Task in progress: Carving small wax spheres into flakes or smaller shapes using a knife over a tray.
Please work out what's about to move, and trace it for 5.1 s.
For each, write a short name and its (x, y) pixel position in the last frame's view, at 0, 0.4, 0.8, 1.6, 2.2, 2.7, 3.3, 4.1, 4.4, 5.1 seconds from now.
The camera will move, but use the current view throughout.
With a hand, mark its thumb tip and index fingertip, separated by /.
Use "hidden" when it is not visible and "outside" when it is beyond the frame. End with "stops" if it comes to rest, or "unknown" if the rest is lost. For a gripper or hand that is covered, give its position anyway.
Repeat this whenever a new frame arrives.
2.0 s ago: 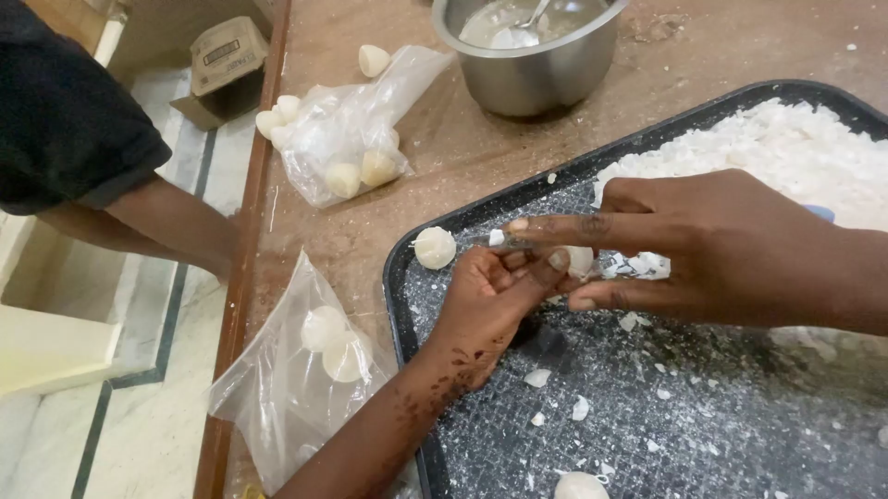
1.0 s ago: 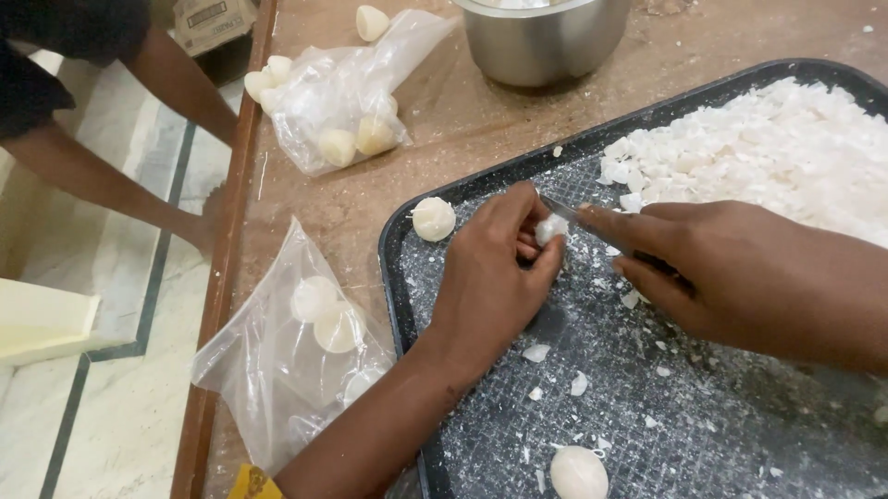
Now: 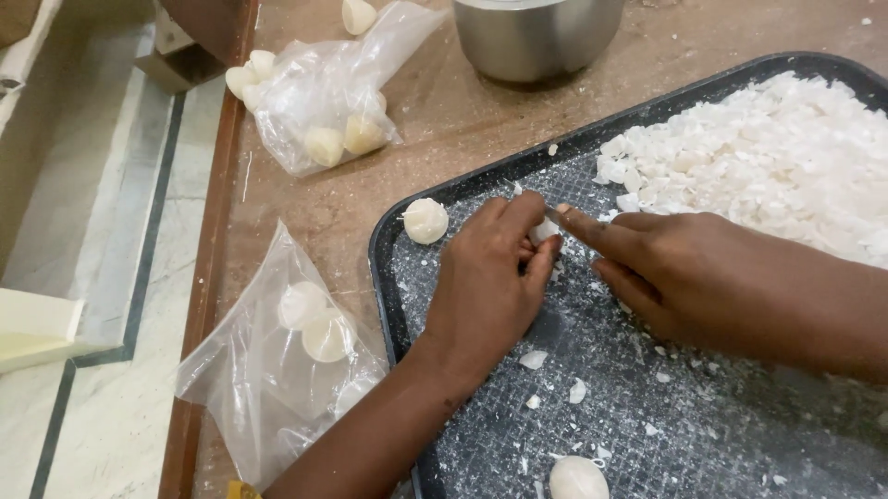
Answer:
knife with blue and black handle: (590, 238) (585, 243) (605, 245) (608, 221) (597, 227) (597, 240) (615, 236) (597, 238) (592, 244) (597, 250)
small translucent white wax ball: (544, 230) (549, 232) (552, 234) (558, 225) (556, 227) (565, 231) stops
left hand: (555, 240)/(546, 226) (560, 242)/(543, 236) (564, 247)/(549, 237) (557, 246)/(559, 219) (566, 252)/(545, 231) (574, 250)/(554, 225) (575, 251)/(552, 232) (570, 249)/(548, 239) (572, 253)/(552, 245) (575, 245)/(555, 236)
right hand: (598, 286)/(552, 210) (612, 301)/(571, 225) (593, 279)/(566, 215) (647, 268)/(609, 210) (626, 264)/(586, 200) (622, 276)/(570, 202) (651, 276)/(603, 218) (625, 294)/(582, 222) (639, 310)/(593, 238) (688, 322)/(607, 251)

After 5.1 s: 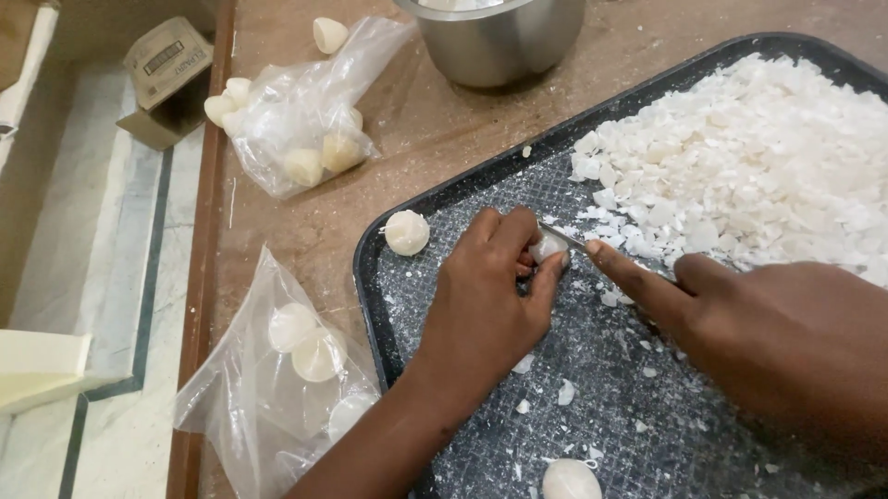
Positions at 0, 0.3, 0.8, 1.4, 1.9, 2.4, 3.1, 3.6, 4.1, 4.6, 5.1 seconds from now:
knife with blue and black handle: (590, 255) (589, 254) (635, 258) (710, 284) (699, 191) (622, 315) (642, 238) (604, 244) (621, 229) (612, 234) (616, 237)
small translucent white wax ball: (549, 249) (547, 247) (552, 255) (549, 264) (566, 275) (561, 262) (564, 244) (580, 266) (572, 247) stops
left hand: (563, 257)/(541, 249) (561, 259)/(539, 244) (562, 273)/(539, 249) (563, 278)/(544, 255) (580, 295)/(557, 270) (569, 284)/(565, 220) (575, 268)/(563, 236) (585, 291)/(574, 250) (660, 363)/(644, 361) unknown
right hand: (688, 324)/(600, 255) (657, 326)/(600, 253) (684, 297)/(615, 278) (708, 320)/(709, 327) (679, 192)/(720, 243) (656, 300)/(605, 298) (628, 263)/(584, 202) (674, 254)/(575, 207) (635, 261)/(575, 208) (633, 273)/(568, 217) (652, 268)/(581, 218)

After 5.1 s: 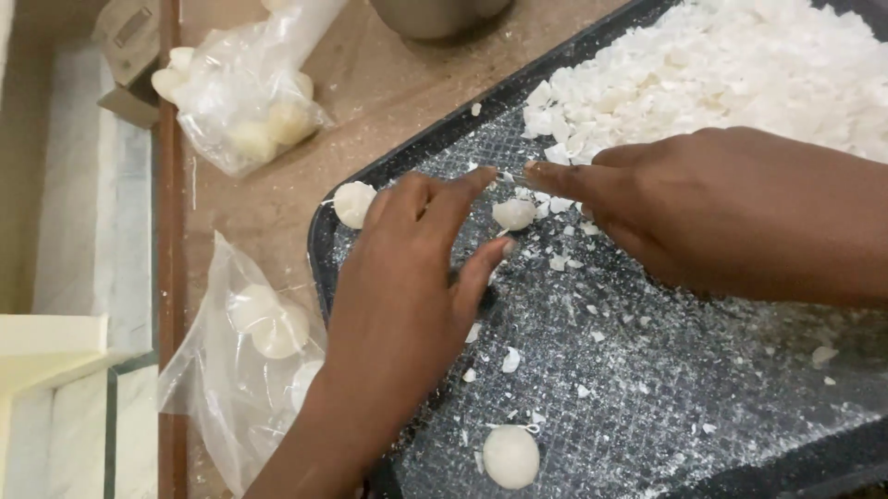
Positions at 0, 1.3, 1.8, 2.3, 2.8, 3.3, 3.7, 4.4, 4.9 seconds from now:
knife with blue and black handle: (562, 191) (534, 217) (534, 198) (523, 204) (542, 208) (616, 204) (602, 231) (602, 237) (592, 236)
small translucent white wax ball: (513, 213) (500, 226) (504, 222) (503, 223) (503, 219) (522, 220) (512, 231) (515, 235) (519, 235)
left hand: (504, 252)/(497, 194) (515, 240)/(494, 233) (519, 237)/(495, 229) (509, 238)/(506, 207) (516, 235)/(495, 219) (533, 238)/(513, 215) (530, 247)/(505, 222) (537, 256)/(500, 248) (539, 252)/(513, 243)
right hand: (597, 220)/(528, 174) (560, 261)/(518, 208) (597, 240)/(535, 188) (559, 237)/(506, 186) (605, 248)/(521, 184) (643, 246)/(602, 176) (631, 281)/(654, 267) (617, 283)/(647, 272) (610, 280)/(646, 279)

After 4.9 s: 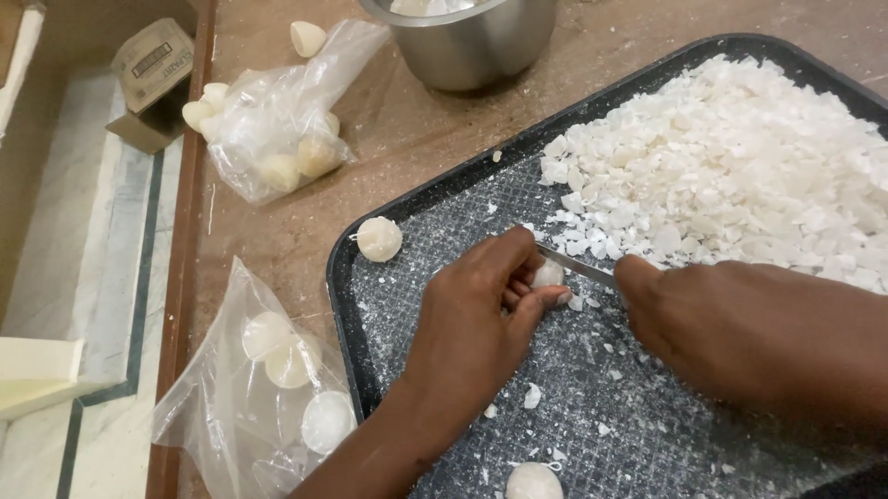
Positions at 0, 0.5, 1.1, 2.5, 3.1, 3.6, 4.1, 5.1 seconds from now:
knife with blue and black handle: (613, 281) (606, 281) (615, 288) (595, 281) (626, 265) (632, 251) (621, 273) (598, 280)
left hand: (569, 294)/(543, 283) (566, 296)/(541, 287) (557, 296)/(537, 282) (555, 299)/(542, 290) (561, 302)/(546, 262) (558, 296)/(541, 254) (567, 303)/(539, 285) (561, 300)/(536, 305)
right hand: (631, 325)/(664, 325) (638, 326)/(656, 305) (638, 331)/(665, 320) (623, 328)/(645, 323) (644, 299)/(670, 301) (639, 293)/(643, 261) (634, 309)/(663, 312) (619, 326)/(641, 316)

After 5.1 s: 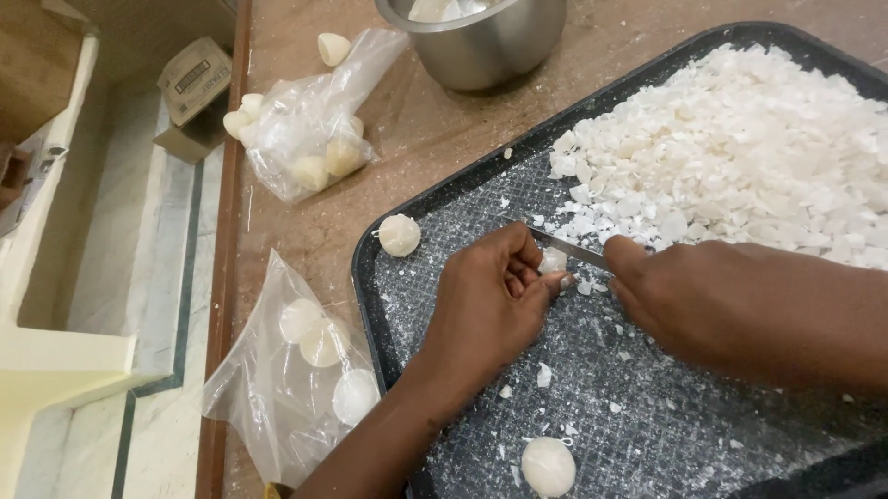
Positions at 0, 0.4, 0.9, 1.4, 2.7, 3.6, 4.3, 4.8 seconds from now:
knife with blue and black handle: (602, 262) (572, 251) (598, 257) (600, 263) (587, 263) (591, 251) (612, 248) (604, 258)
small translucent white wax ball: (552, 261) (555, 262) (544, 260) (542, 261) (540, 260) (536, 265) (503, 250) (500, 251)
left hand: (565, 279)/(542, 285) (564, 284)/(544, 287) (544, 281)/(532, 281) (551, 281)/(530, 271) (552, 272)/(536, 270) (545, 283)/(531, 277) (508, 261)/(502, 242) (510, 264)/(498, 251)
right hand: (623, 304)/(645, 295) (597, 275)/(610, 266) (634, 293)/(657, 299) (626, 304)/(635, 267) (609, 306)/(637, 309) (606, 286)/(638, 272) (618, 280)/(641, 268) (611, 293)/(638, 283)

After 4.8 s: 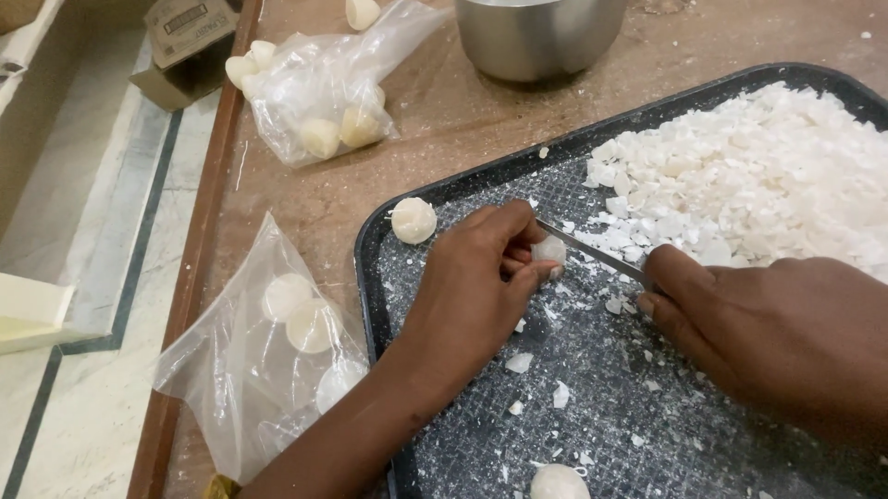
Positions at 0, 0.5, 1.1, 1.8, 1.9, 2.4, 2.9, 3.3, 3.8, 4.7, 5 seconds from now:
knife with blue and black handle: (641, 277) (627, 276) (617, 265) (626, 259) (624, 260) (608, 267) (609, 259) (599, 266) (609, 271) (613, 244) (621, 248)
small translucent white wax ball: (548, 251) (549, 256) (540, 252) (547, 254) (548, 253) (545, 256) (540, 254) (540, 254) (542, 256) (530, 251) (538, 242)
left hand: (557, 267)/(544, 251) (560, 270)/(539, 256) (554, 264)/(530, 246) (552, 276)/(543, 235) (555, 277)/(542, 250) (560, 273)/(533, 263) (553, 271)/(529, 263) (557, 269)/(531, 264) (558, 275)/(526, 264) (543, 264)/(525, 241) (548, 267)/(541, 229)
right hand: (646, 315)/(670, 309) (627, 323)/(664, 321) (617, 305)/(654, 304) (628, 298)/(659, 303) (627, 301)/(661, 312) (609, 309)/(643, 308) (612, 302)/(647, 302) (603, 311)/(638, 310) (615, 313)/(654, 317) (616, 282)/(646, 278) (624, 283)/(642, 261)

